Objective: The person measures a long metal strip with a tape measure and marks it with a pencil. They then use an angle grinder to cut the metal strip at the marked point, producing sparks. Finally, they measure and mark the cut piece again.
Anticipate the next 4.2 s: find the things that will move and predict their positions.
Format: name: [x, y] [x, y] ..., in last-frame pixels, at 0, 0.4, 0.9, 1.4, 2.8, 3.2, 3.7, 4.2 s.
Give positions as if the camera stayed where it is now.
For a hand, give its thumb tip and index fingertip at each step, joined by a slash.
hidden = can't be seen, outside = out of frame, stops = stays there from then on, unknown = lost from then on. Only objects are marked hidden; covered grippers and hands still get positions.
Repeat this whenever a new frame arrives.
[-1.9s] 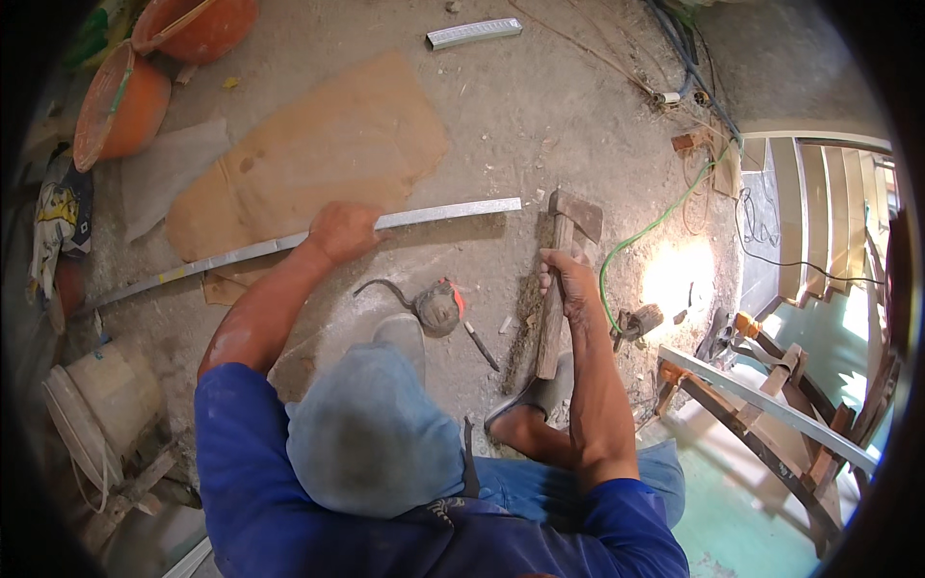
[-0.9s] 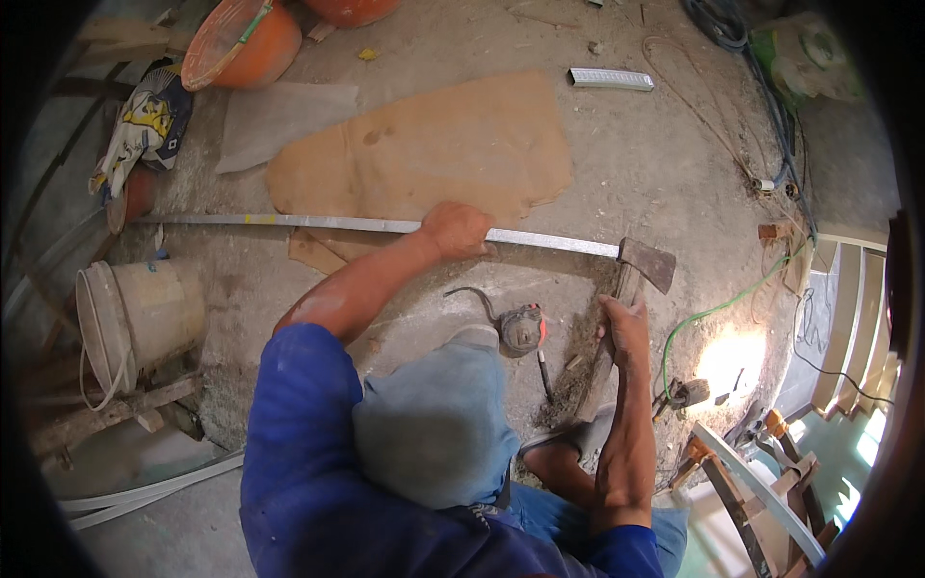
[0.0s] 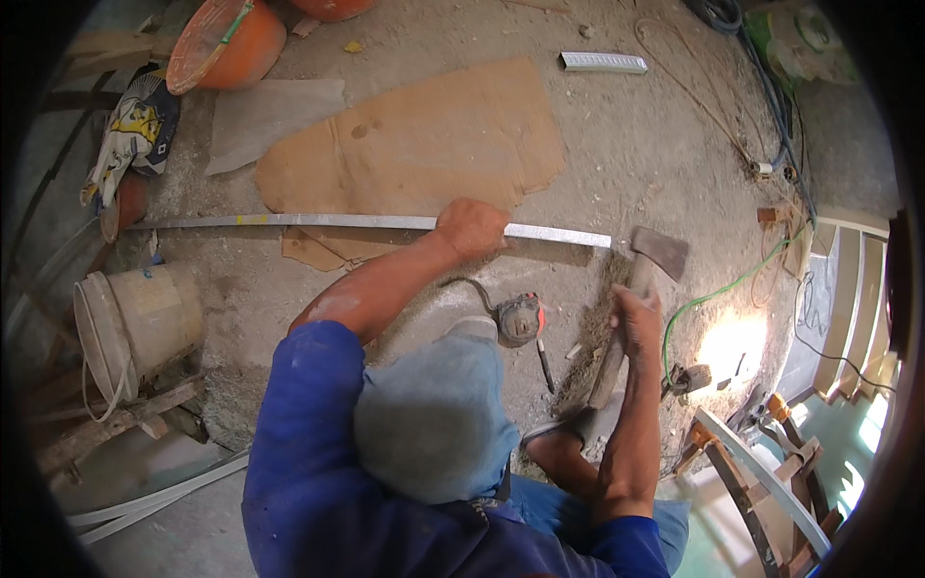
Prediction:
long metal strip: [373, 221] [375, 217] [373, 221] [394, 219] [372, 215] [388, 217] [384, 217] [362, 218]
wooden-handled axe: [636, 299] [616, 297] [657, 323] [688, 330] [617, 301] [654, 325] [683, 317] [686, 318]
right hand: [619, 286]/[627, 281] [613, 287]/[617, 286] [671, 290]/[668, 293] [699, 297]/[693, 304] [601, 290]/[608, 284] [668, 288]/[661, 298] [699, 284]/[692, 295] [700, 284]/[696, 290]

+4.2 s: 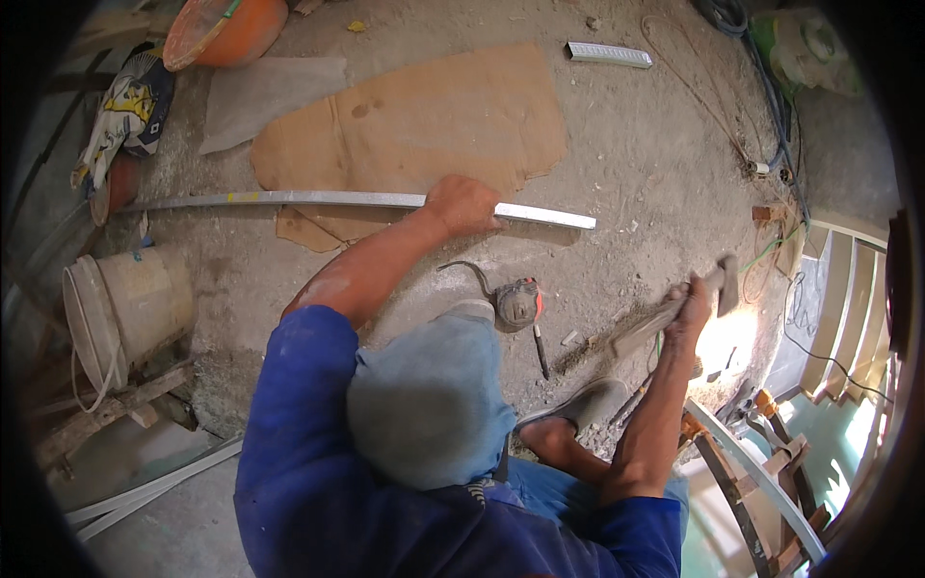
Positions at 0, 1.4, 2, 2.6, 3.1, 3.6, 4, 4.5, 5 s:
long metal strip: [358, 198] [402, 178] [464, 191] [490, 193] [490, 195] [496, 201] [496, 202] [497, 203] [500, 184]
wooden-handled axe: [679, 308] [704, 300] [684, 269] [622, 238] [653, 252] [647, 247] [639, 248] [626, 242] [638, 272]
left hand: [499, 229]/[484, 212] [562, 221]/[566, 165] [502, 209]/[505, 181] [518, 209]/[524, 179] [519, 208]/[522, 184] [519, 215]/[528, 194] [517, 216]/[526, 195] [517, 214]/[527, 193] [521, 202]/[531, 178]
right hand: [693, 275]/[690, 281] [701, 265]/[705, 271] [665, 250]/[675, 256] [608, 238]/[616, 231] [638, 239]/[649, 226] [621, 247]/[636, 225] [617, 247]/[630, 232] [612, 249]/[620, 242] [628, 256]/[636, 245]

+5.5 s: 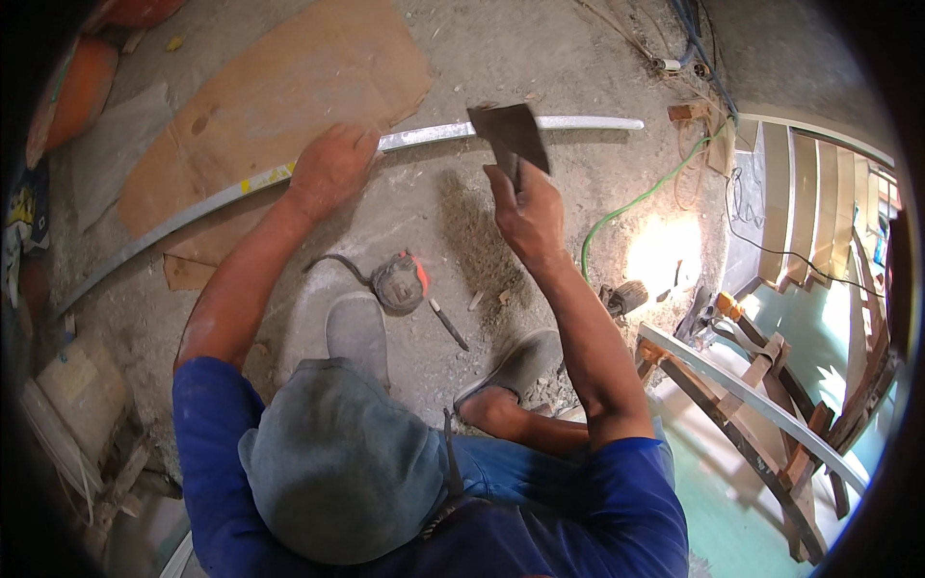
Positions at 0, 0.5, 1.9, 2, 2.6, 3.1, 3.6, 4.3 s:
long metal strip: [344, 153] [382, 145] [461, 187] [534, 136] [601, 117] [569, 125] [532, 142] [475, 166]
wooden-handled axe: [516, 171] [560, 281] [549, 272] stops
left hand: [367, 157]/[368, 140] [368, 157]/[368, 137] [305, 252]/[296, 205] [242, 263]/[218, 222] [231, 234]/[216, 215] [221, 234]/[212, 214] [234, 236]/[225, 217] [244, 223]/[237, 197]
right hand: [491, 175]/[501, 157] [531, 280]/[536, 262] [652, 182]/[646, 164] [666, 135]/[660, 121] [706, 127]/[707, 117] [684, 132]/[688, 123] [660, 144]/[665, 132] [611, 176]/[613, 166]

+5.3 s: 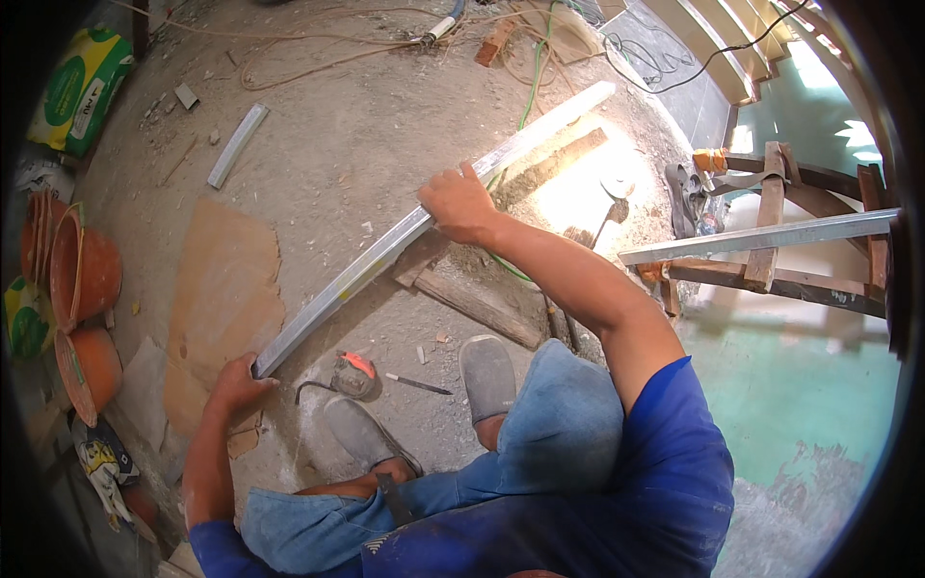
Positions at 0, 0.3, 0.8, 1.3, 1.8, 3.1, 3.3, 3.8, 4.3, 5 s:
long metal strip: [364, 269] [360, 271] [357, 271] [349, 273] [352, 267] [329, 262] stops
grey and orange tape measure: [356, 376] [356, 376] [356, 376] [356, 376] [356, 376] [362, 364] [351, 346] [359, 345] [362, 368] [322, 368]
left hand: [273, 386]/[259, 364] [269, 389]/[254, 369] [267, 391]/[252, 370] [254, 395]/[235, 378] [273, 384]/[253, 372] [366, 387]/[358, 346] [366, 371]/[344, 322] [384, 380]/[356, 312] [372, 402]/[365, 329] [337, 394]/[318, 338]
right hand: [437, 210]/[428, 200] [433, 219]/[424, 207] [431, 215]/[421, 207] [429, 219]/[416, 207] [438, 207]/[424, 187] [406, 306]/[411, 294] [373, 316]/[379, 306] [346, 343]/[345, 332] [366, 347]/[370, 347] [437, 300]/[444, 269]

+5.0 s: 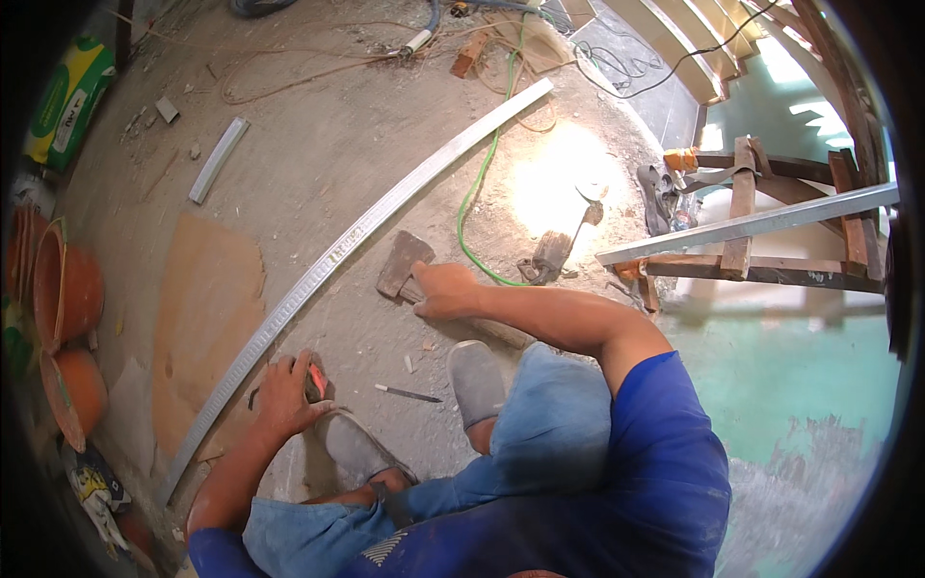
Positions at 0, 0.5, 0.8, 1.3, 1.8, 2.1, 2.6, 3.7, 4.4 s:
long metal strip: [325, 263] [319, 273] [319, 289] [330, 300] [321, 319] [295, 323] [287, 310] [270, 338] [298, 331]
wooden-handled axe: [445, 301] [469, 317] [469, 317] [469, 317] [469, 317] [469, 317] [469, 317] [446, 223] [444, 227]
angle grinder with green cord: [559, 243] [559, 243] [559, 243] [559, 243] [559, 243] [559, 243] [573, 233] [560, 239] [579, 226]
left hand: [327, 409]/[305, 354] [279, 340]/[267, 310] [259, 373]/[249, 355] [224, 432]/[206, 414] [235, 427]/[218, 407] [238, 413]/[225, 392] [235, 400]/[219, 378] [277, 356]/[270, 330] [294, 367]/[279, 351]
right hand: [422, 309]/[426, 279] [446, 291]/[469, 286] [486, 169]/[478, 190] [479, 158]/[471, 162] [452, 193]/[447, 196] [446, 236]/[458, 226] [519, 261]/[531, 246] [439, 219]/[452, 201] [569, 217]/[585, 208]

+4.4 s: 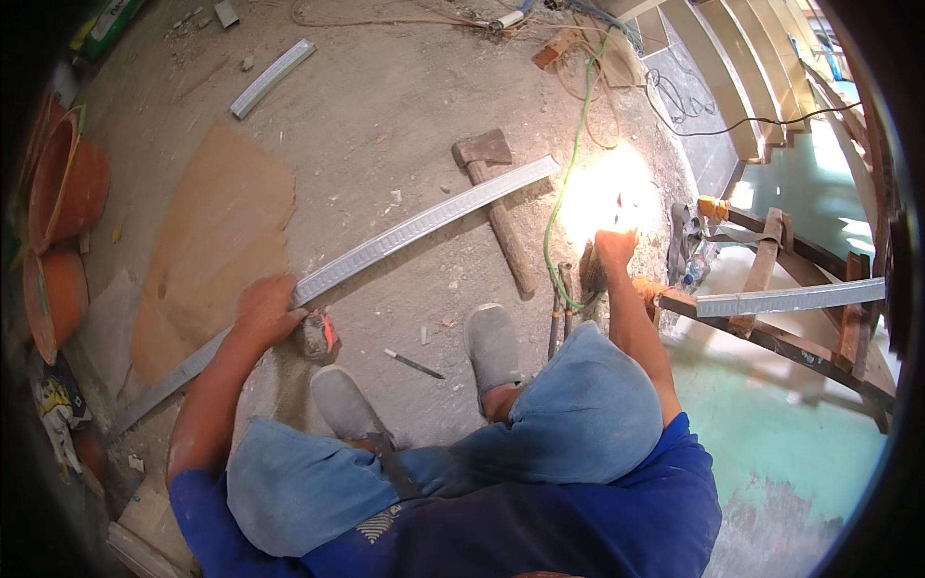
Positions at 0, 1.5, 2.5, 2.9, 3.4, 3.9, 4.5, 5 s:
long metal strip: [321, 280] [332, 278] [265, 313] [261, 312] [325, 280] [331, 286] [339, 289] [325, 282]
angle grinder with green cord: [607, 243] [596, 246] [612, 217] [606, 220] [596, 224] [595, 217] [607, 207] [596, 218]
left hand: [301, 315]/[288, 295] [324, 309]/[321, 269] [338, 303]/[330, 276] [340, 299]/[333, 273] [317, 314]/[312, 275] [322, 317]/[312, 286] [326, 320]/[311, 293] [318, 306]/[305, 287]
right hand: [598, 231]/[614, 227] [591, 220]/[593, 220] [611, 206]/[611, 208] [596, 212]/[598, 213] [579, 216]/[588, 208] [595, 211]/[611, 211] [605, 188]/[609, 190] [579, 235]/[592, 234]

